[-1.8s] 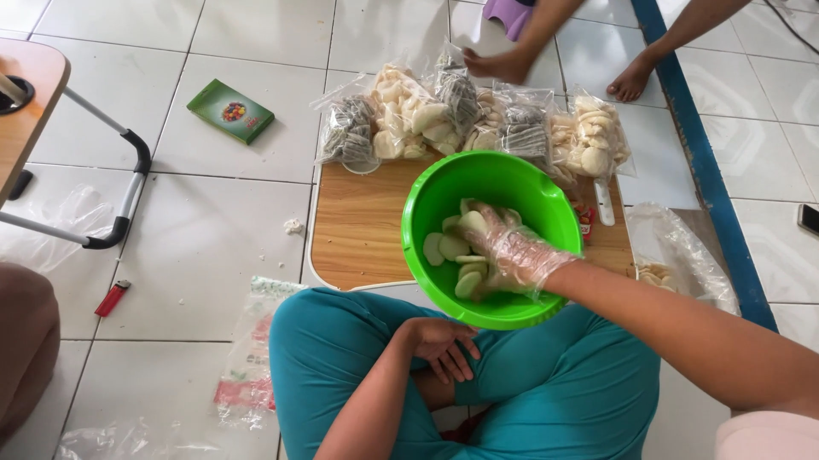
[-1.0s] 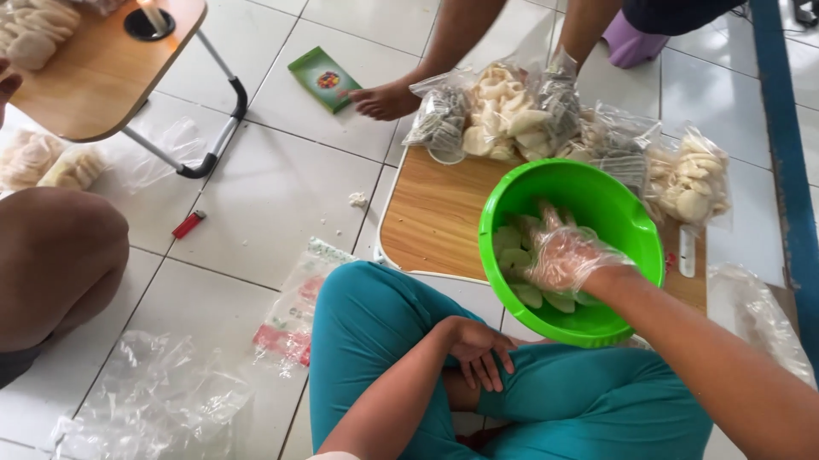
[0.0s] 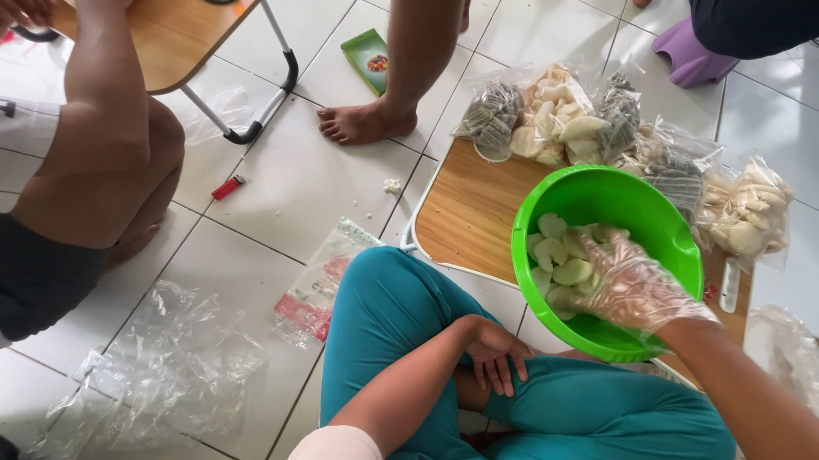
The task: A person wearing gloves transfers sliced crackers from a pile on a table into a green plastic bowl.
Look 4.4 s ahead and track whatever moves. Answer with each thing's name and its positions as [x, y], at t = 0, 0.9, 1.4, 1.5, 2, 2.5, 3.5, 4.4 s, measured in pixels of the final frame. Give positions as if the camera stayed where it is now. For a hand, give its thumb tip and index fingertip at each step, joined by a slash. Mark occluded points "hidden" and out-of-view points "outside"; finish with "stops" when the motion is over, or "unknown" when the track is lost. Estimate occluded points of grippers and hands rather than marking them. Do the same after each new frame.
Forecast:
bunch of round white crackers: [567, 264] [588, 270] [584, 271] [582, 270] [572, 257] [569, 265] [608, 258] [716, 286]
left hand: [534, 354]/[521, 381] [533, 355]/[519, 383] [532, 354]/[519, 383] [532, 354]/[518, 383] [532, 353]/[518, 381] [532, 353]/[519, 381] [536, 353]/[524, 379] [518, 347]/[526, 359]
right hand: [561, 301]/[574, 231] [617, 250]/[615, 245] [621, 277]/[599, 237] [596, 294]/[592, 236] [579, 283]/[571, 246] [563, 285]/[564, 215] [652, 265]/[640, 222] [777, 266]/[807, 241]

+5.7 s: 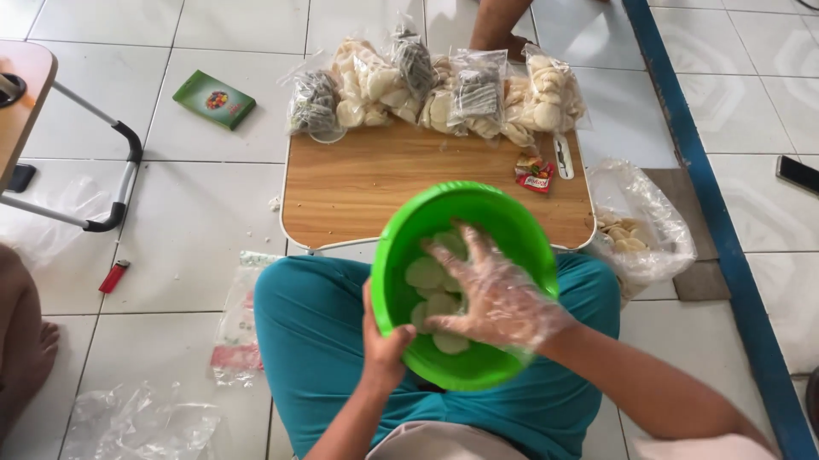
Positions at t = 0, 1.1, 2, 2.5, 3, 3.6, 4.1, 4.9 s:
green plastic bowl: [465, 285] [452, 279] [472, 218] [458, 218] [450, 210] [451, 214] [457, 221] [445, 205]
bunch of round white crackers: [442, 291] [452, 265] [469, 222] [441, 214] [451, 230] [442, 237] [442, 224] [435, 198]
left hand: [407, 334]/[386, 273] [392, 321]/[385, 279] [409, 234]/[409, 202] [407, 242]/[396, 207] [399, 235]/[397, 210] [397, 244]/[392, 212] [398, 252]/[392, 223] [399, 249]/[380, 219]
right hand: [431, 321]/[427, 246] [454, 262]/[446, 246] [481, 194]/[473, 184] [428, 227]/[408, 187] [445, 217]/[451, 205] [455, 245]/[445, 199] [466, 206]/[446, 185] [415, 195]/[428, 169]

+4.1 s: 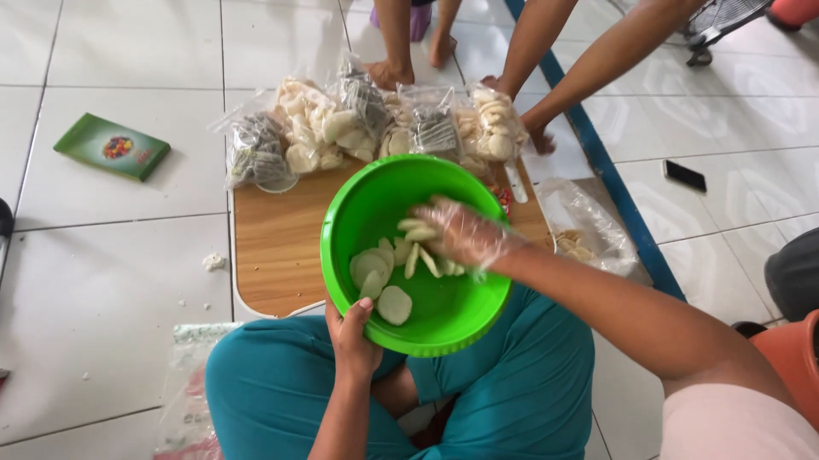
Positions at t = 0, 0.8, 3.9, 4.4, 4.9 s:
green plastic bowl: [417, 256] [400, 237] [386, 229] stops
bunch of round white crackers: [403, 262] [392, 234] [376, 245] stops
small clear plastic bag: hidden hidden [138, 440] [143, 432] [174, 423]
left hand: [364, 305]/[351, 271] [364, 300]/[335, 266] outside outside outside
right hand: [431, 244]/[406, 223] [378, 241]/[385, 209] unknown

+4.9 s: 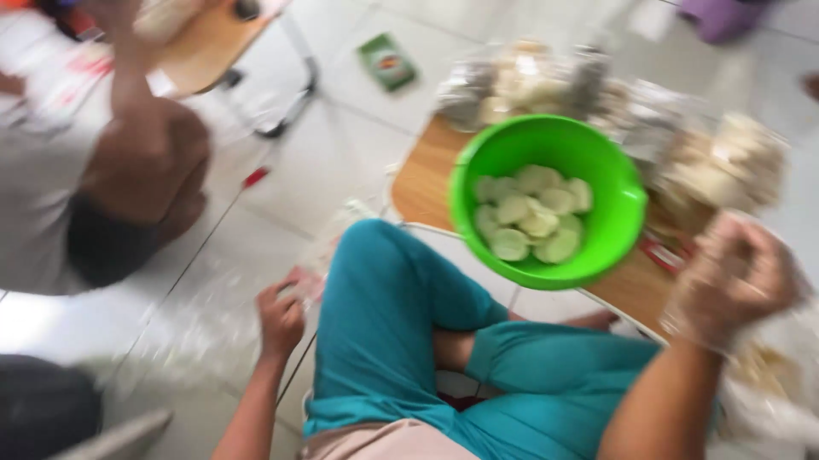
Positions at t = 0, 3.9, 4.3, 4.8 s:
small clear plastic bag: [326, 249] [283, 223] [347, 277] [348, 289]
left hand: [296, 306]/[303, 304] [277, 230]/[263, 204] [345, 311]/[362, 284] [363, 317]/[362, 312]
right hand: [731, 224]/[721, 227] [705, 255]/[678, 265] [481, 312]/[487, 334] [407, 340]/[419, 308]

